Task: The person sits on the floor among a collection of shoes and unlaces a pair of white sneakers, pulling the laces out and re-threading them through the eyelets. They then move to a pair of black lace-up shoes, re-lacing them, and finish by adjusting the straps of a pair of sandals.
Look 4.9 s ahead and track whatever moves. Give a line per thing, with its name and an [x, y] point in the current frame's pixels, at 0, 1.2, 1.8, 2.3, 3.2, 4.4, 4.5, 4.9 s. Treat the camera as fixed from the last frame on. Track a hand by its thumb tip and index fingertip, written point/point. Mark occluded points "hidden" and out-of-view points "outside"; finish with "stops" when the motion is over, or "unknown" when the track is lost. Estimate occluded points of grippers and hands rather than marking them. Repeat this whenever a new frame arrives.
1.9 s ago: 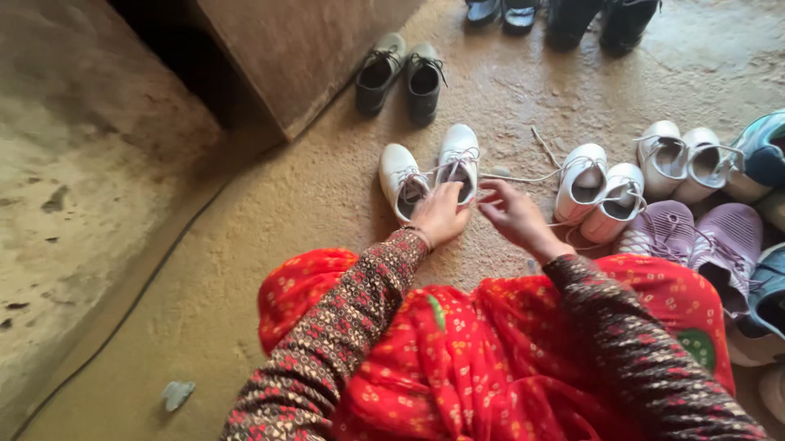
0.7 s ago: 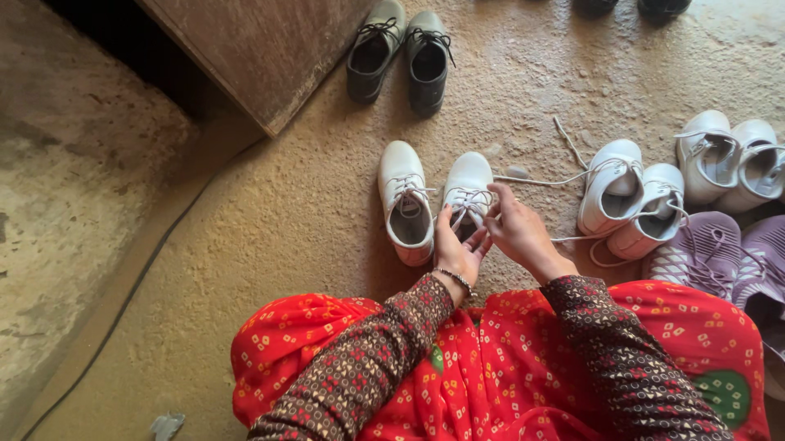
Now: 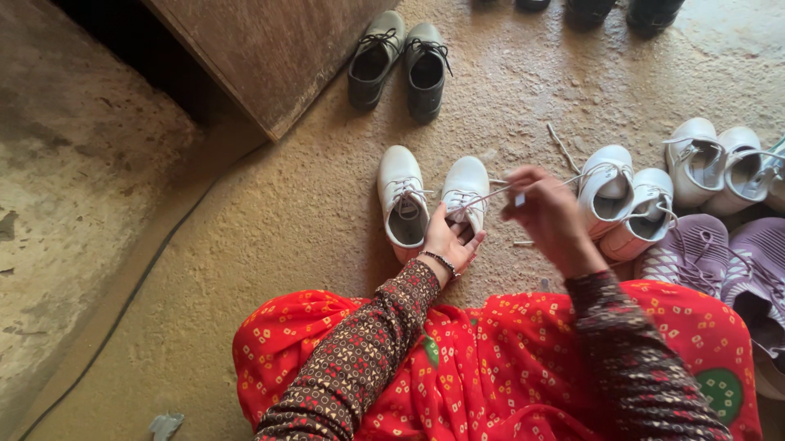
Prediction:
left hand: [441, 202]/[461, 205] [458, 210]/[468, 208] [458, 204]/[469, 206] [408, 194]/[466, 206] [462, 223]/[454, 207] [456, 203]/[452, 197] stops
right hand: [528, 193]/[514, 182] [602, 147]/[604, 130] [463, 213]/[471, 210] [624, 150]/[596, 161] [470, 218]/[484, 197] [470, 221]/[486, 193] [473, 220]/[485, 194] [482, 215]/[481, 195]

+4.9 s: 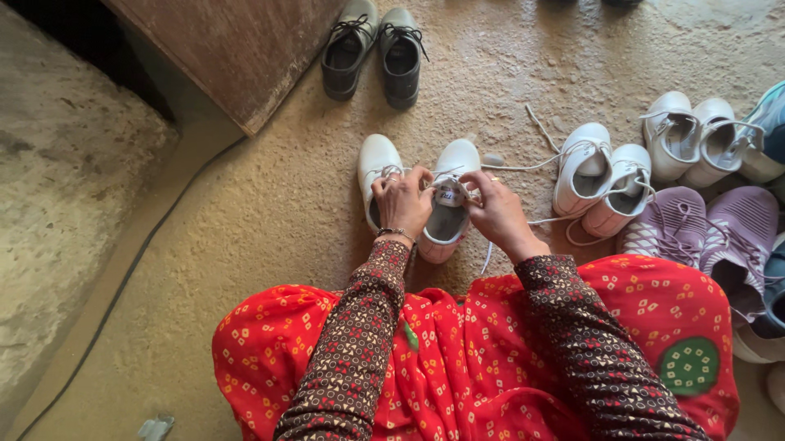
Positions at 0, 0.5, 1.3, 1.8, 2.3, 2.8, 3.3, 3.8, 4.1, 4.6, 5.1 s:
left hand: [433, 191]/[430, 180] [439, 189]/[437, 181] [438, 193]/[432, 181] [435, 195]/[432, 174] [433, 188]/[434, 179] [434, 206]/[442, 191] [454, 199]/[451, 191] [465, 204]/[457, 183] [464, 206]/[457, 184] [464, 195]/[460, 187] [454, 193]/[449, 187]
right hand: [465, 201]/[463, 180] [463, 202]/[464, 183] [439, 196]/[450, 195] [445, 200]/[453, 199] [555, 173]/[557, 166] [489, 306]/[463, 302] [471, 191]/[474, 186] [466, 201]/[473, 185] [466, 200]/[473, 194] [476, 195]/[473, 188] [474, 195]/[477, 183]

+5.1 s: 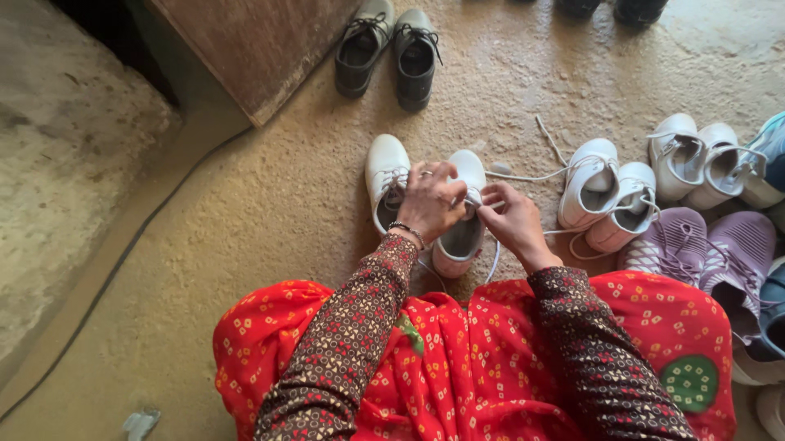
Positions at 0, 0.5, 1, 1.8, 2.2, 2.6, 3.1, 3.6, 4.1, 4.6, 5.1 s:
white lace-up sneaker: [461, 214] [460, 208] [460, 214] [459, 209] [459, 208] [458, 211] [462, 200] [504, 166] [547, 163] [541, 171] [541, 171]
white lace-up sneaker: [388, 185] [388, 185] [388, 185] [388, 185] [388, 185] [388, 185] [388, 185] [388, 185] [388, 185] [399, 193] [429, 205]
left hand: [463, 207]/[458, 201] [469, 213]/[466, 196] [468, 208]/[467, 204] [455, 178]/[436, 200] [408, 154]/[444, 171] [432, 184]/[432, 174] [450, 206]/[443, 202] [476, 223]/[472, 191] [492, 234]/[489, 202] [390, 199]/[367, 172] [420, 212]/[409, 188]
right hand: [482, 210]/[485, 199] [478, 210]/[482, 203] [479, 210]/[484, 202] [481, 207]/[486, 202] [481, 208]/[487, 205] [478, 211]/[484, 209] [487, 221]/[487, 208] [485, 221]/[499, 186] [529, 197]/[549, 199] [482, 213]/[490, 214] [449, 224]/[461, 214]

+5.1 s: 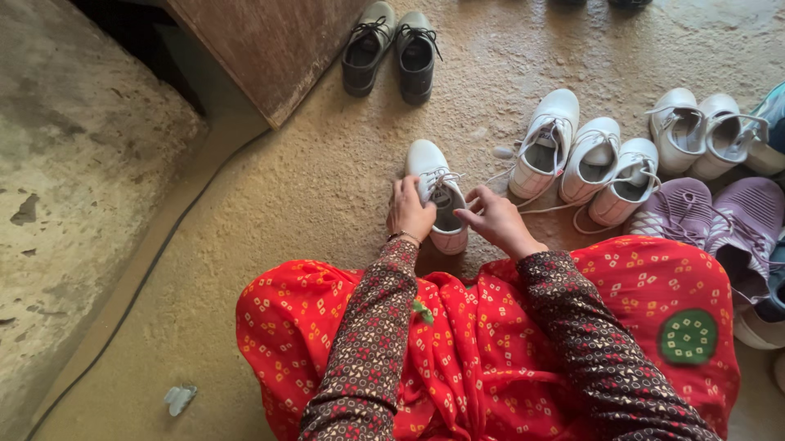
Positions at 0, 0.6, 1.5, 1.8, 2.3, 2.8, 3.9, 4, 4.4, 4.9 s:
white lace-up sneaker: [545, 145] [545, 145] [545, 145] [545, 145] [545, 145] [545, 145] [545, 145] [545, 145] [545, 145] [570, 161]
white lace-up sneaker: [437, 194] [442, 196] [442, 199] [450, 212] [450, 212] [450, 212] [450, 212] [450, 212] [450, 212] [459, 212]
pair of small white sneakers: [608, 172] [608, 172] [608, 172] [622, 172] [656, 186] outside outside outside outside hidden
left hand: [429, 202]/[417, 179] [432, 194]/[439, 180] [448, 182]/[452, 174] [528, 211]/[536, 179] [628, 219]/[629, 173] outside outside outside [672, 241]/[684, 190] [466, 213]/[467, 186]
right hand: [458, 211]/[469, 201] [463, 194]/[466, 181] [469, 186]/[465, 185] [561, 200]/[585, 166] [655, 198]/[675, 197] outside outside outside [718, 229]/[730, 200] [541, 208]/[542, 181]

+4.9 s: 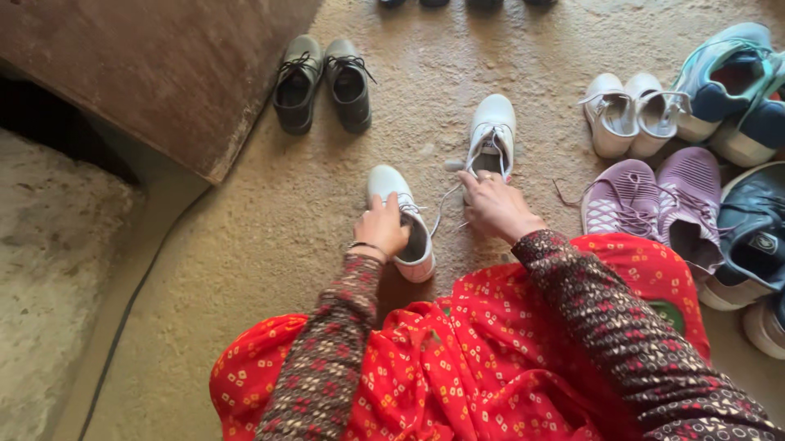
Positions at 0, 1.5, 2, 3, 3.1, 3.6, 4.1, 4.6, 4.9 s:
white lace-up sneaker: [491, 145] [513, 204] stops
white lace-up sneaker: [401, 220] [425, 208] [429, 209] [424, 205] [425, 206] [423, 206] [429, 204] [427, 217] [422, 218]
left hand: [401, 224]/[395, 198] [409, 220]/[432, 224] [413, 216]/[433, 220] [423, 211]/[432, 216] [419, 207]/[431, 215] [418, 204]/[428, 209] [393, 202]/[431, 210] [424, 229]/[417, 216] [407, 219]/[406, 212]
right hand: [469, 202]/[463, 175] [455, 179]/[454, 186] [555, 134]/[561, 133] [493, 147]/[454, 180] [539, 130]/[485, 143] [428, 205]/[431, 200] [562, 118]/[549, 131] [436, 212]/[435, 204] [432, 222]/[431, 217]

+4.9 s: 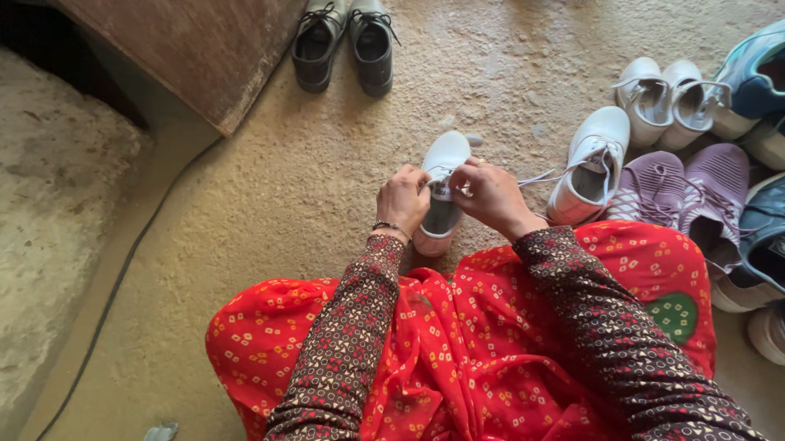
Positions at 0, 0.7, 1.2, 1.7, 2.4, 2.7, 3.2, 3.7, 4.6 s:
left hand: [429, 187]/[429, 181] [426, 188]/[425, 165] [426, 187]/[422, 162] [425, 186]/[417, 161] [421, 186]/[422, 165] [423, 189]/[433, 167] [444, 191]/[442, 180] [443, 194]/[438, 185] [445, 202]/[440, 185]
right hand: [455, 193]/[455, 188] [436, 189]/[443, 186] [435, 191]/[444, 184] [440, 190]/[450, 187] [583, 131]/[578, 126] [543, 213]/[492, 235] [459, 183]/[462, 180] [455, 183]/[450, 186] [455, 181]/[451, 183]

